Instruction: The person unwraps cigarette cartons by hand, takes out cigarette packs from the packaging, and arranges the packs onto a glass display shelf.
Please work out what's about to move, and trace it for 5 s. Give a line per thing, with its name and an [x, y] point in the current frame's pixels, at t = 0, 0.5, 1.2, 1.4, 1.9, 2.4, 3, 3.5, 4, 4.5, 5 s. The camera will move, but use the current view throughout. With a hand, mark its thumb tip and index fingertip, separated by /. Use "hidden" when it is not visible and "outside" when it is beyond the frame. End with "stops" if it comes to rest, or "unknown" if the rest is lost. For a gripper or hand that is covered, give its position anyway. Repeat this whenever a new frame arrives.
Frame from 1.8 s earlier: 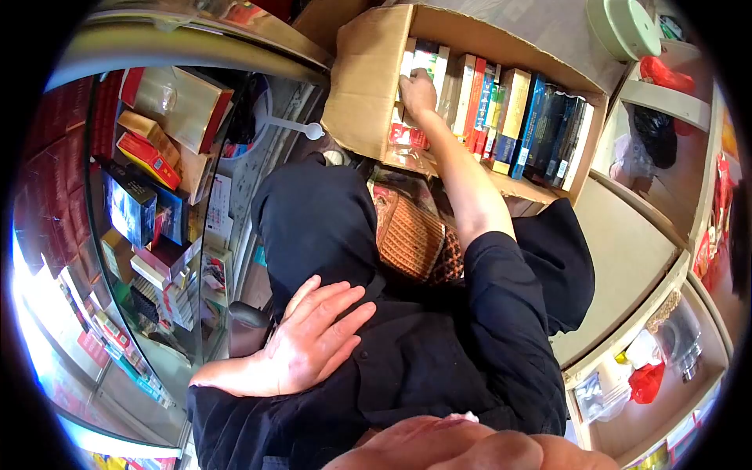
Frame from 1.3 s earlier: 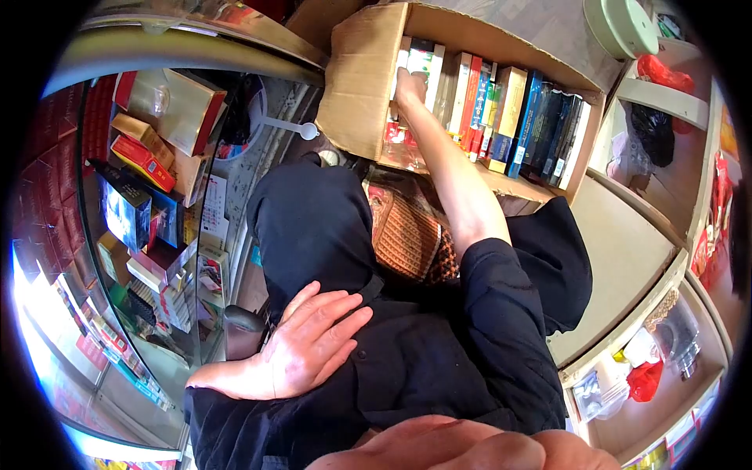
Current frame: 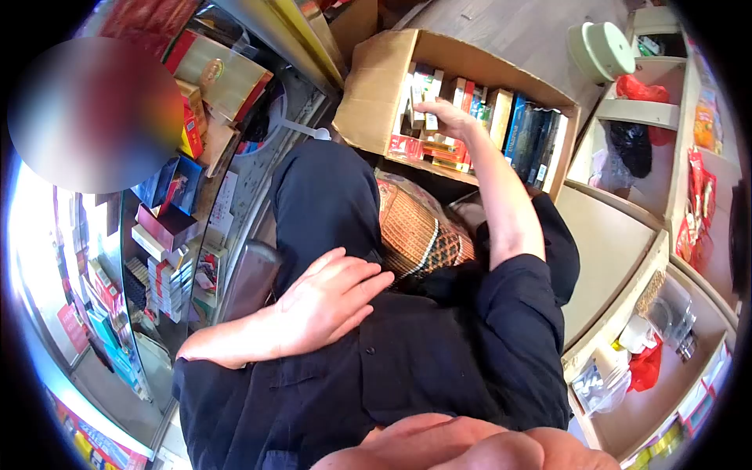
white and gold cigarette pack: [418, 108] [357, 232] [75, 220] [86, 198] [82, 205] stops
white and gold cigarette pack: [431, 113] [399, 217] [402, 209] [404, 205] [403, 186] [399, 217] [65, 194] [61, 128] [63, 151] [67, 173] [67, 173]
left hand: [365, 310]/[389, 275] [369, 291]/[357, 247] [98, 234]/[53, 242] [108, 222]/[63, 207] [110, 220]/[54, 212] [409, 299]/[415, 246] [90, 215]/[43, 201] unknown
right hand: [415, 110]/[414, 110] [357, 247]/[364, 187] [368, 226]/[370, 193] [371, 218]/[373, 189] [406, 173]/[377, 174] [444, 162]/[367, 202] [415, 188]/[362, 209] [417, 183]/[377, 203] [428, 193]/[388, 206] [402, 211]/[375, 204] [397, 192]/[387, 183]

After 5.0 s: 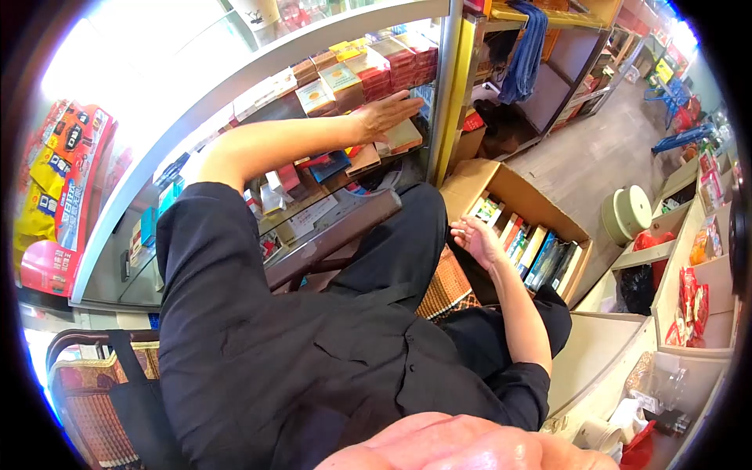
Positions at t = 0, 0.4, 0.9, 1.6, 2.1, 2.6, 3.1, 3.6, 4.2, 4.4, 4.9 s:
left hand: [390, 136]/[419, 108] [384, 123]/[418, 88] [389, 129]/[421, 90] [343, 165]/[373, 129] [345, 160]/[368, 119] [314, 125]/[288, 82] [315, 112]/[290, 77] [348, 188]/[341, 135] [254, 162]/[253, 117] [251, 162]/[248, 121] [235, 151]/[226, 116]
right hand: [470, 218]/[463, 218] [463, 219]/[456, 216] [467, 220]/[459, 217] [454, 230]/[447, 225] [450, 233]/[444, 228] [445, 237]/[439, 236] [442, 247]/[436, 241] [448, 248]/[444, 245] [477, 243]/[475, 240] [489, 231]/[486, 232] [531, 207]/[529, 209]

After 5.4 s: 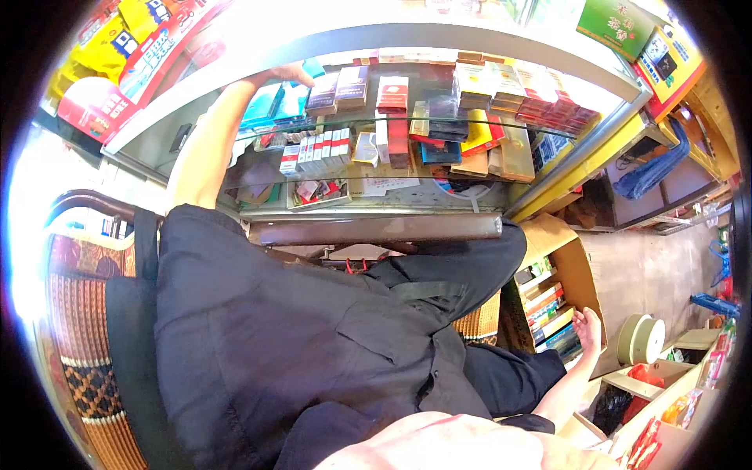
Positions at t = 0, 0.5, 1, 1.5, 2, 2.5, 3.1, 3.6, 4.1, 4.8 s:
red and white cigarette pack: [392, 93] [392, 93] [392, 93] [392, 93] [412, 88] [442, 88] stops
left hand: [314, 97]/[325, 65] [312, 101]/[326, 59] [289, 125]/[319, 69] [385, 114]/[404, 59] [417, 110]/[428, 56] [413, 103]/[426, 55] [351, 82]/[341, 43] [198, 103]/[184, 109] [201, 106]/[195, 117] [198, 122]/[196, 128]
right hand: [587, 309]/[584, 307] [582, 308]/[579, 305] [581, 308]/[579, 302] [580, 312]/[578, 306] [579, 313]/[577, 309] [578, 317]/[576, 313] [575, 314]/[573, 309] [563, 323]/[561, 315] stops

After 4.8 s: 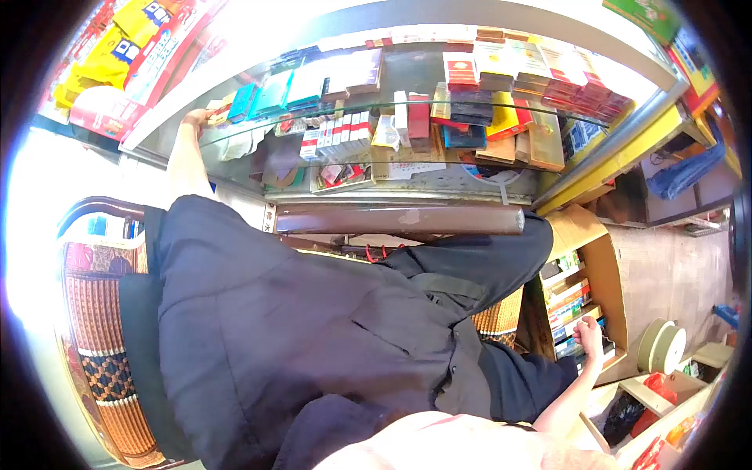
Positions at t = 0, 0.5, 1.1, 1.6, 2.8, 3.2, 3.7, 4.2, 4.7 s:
cream and red cigarette pack: [220, 107] [280, 84] [421, 62] [410, 70] stops
left hand: [215, 112]/[213, 118] [265, 45]/[261, 35] [428, 50]/[432, 35] [396, 97]/[425, 49] [223, 98]/[223, 114] [234, 94]/[229, 110] [241, 88]/[234, 106] [246, 88]/[236, 100] [243, 85]/[242, 97]

